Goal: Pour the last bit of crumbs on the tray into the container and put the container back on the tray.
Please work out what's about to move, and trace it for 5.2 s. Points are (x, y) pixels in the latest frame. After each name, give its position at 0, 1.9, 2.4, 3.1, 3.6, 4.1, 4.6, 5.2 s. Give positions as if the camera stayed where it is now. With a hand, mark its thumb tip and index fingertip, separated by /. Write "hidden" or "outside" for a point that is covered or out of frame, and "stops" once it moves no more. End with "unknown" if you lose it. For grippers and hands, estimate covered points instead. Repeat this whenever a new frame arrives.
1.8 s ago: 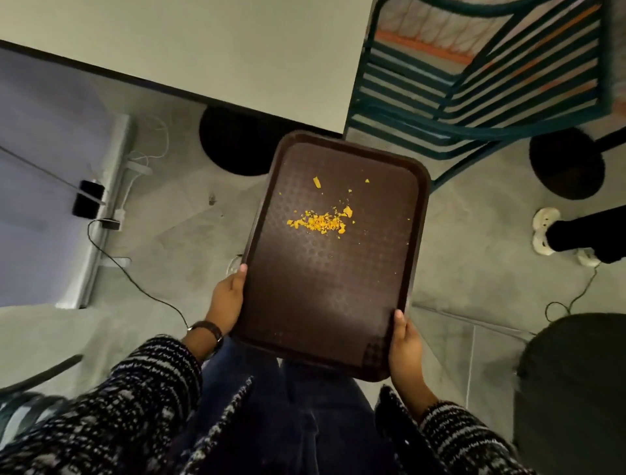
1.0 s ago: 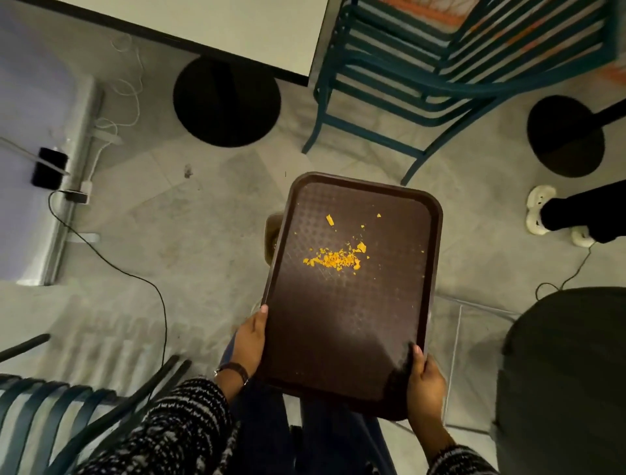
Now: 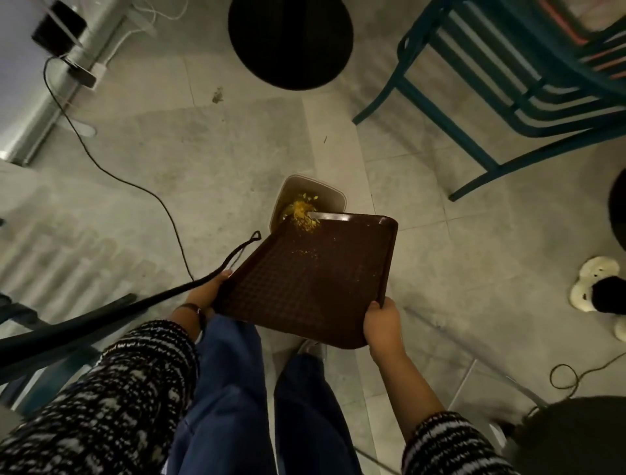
brown plastic tray: (315, 276) outside outside outside outside outside outside outside
right hand: (377, 302)/(371, 296) outside unknown

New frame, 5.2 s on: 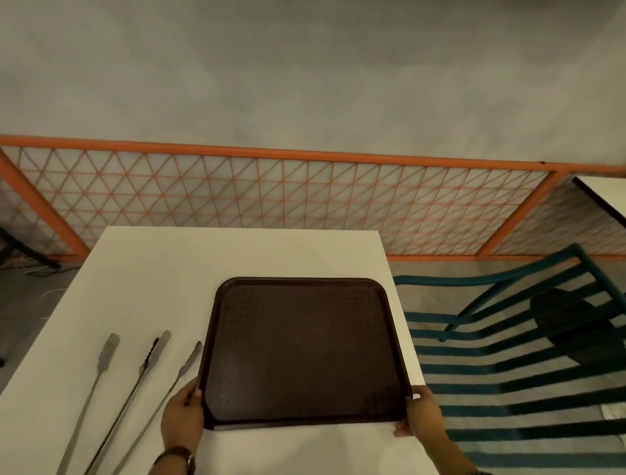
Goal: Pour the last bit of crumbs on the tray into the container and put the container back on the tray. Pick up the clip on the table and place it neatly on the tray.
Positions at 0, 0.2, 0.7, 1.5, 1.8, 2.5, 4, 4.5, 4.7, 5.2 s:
brown plastic tray: (304, 350) (305, 325) (302, 302) (297, 302) stops
metal tongs: (106, 409) (106, 409) (106, 409) (106, 409) (106, 409) (95, 404) (238, 348) (253, 333) (255, 331) (268, 300)
metal tongs: (147, 409) (147, 409) (147, 409) (147, 409) (152, 382) (219, 440) (329, 300) stops
left hand: (197, 392)/(201, 380) (204, 364)/(206, 354) (208, 339)/(210, 329) (70, 450)/(85, 431) outside (78, 451)/(61, 440) (217, 386)/(219, 367) (234, 369)/(234, 349) (236, 363)/(235, 346) (257, 325)/(254, 308)
right hand: (412, 402)/(412, 391) (407, 371)/(405, 364) (399, 344)/(399, 338) (183, 411)/(193, 417) (135, 416)/(153, 426) (223, 473)/(223, 463) (343, 313)/(343, 301) (338, 316)/(338, 305) (336, 313)/(340, 304) (348, 317)/(359, 308)

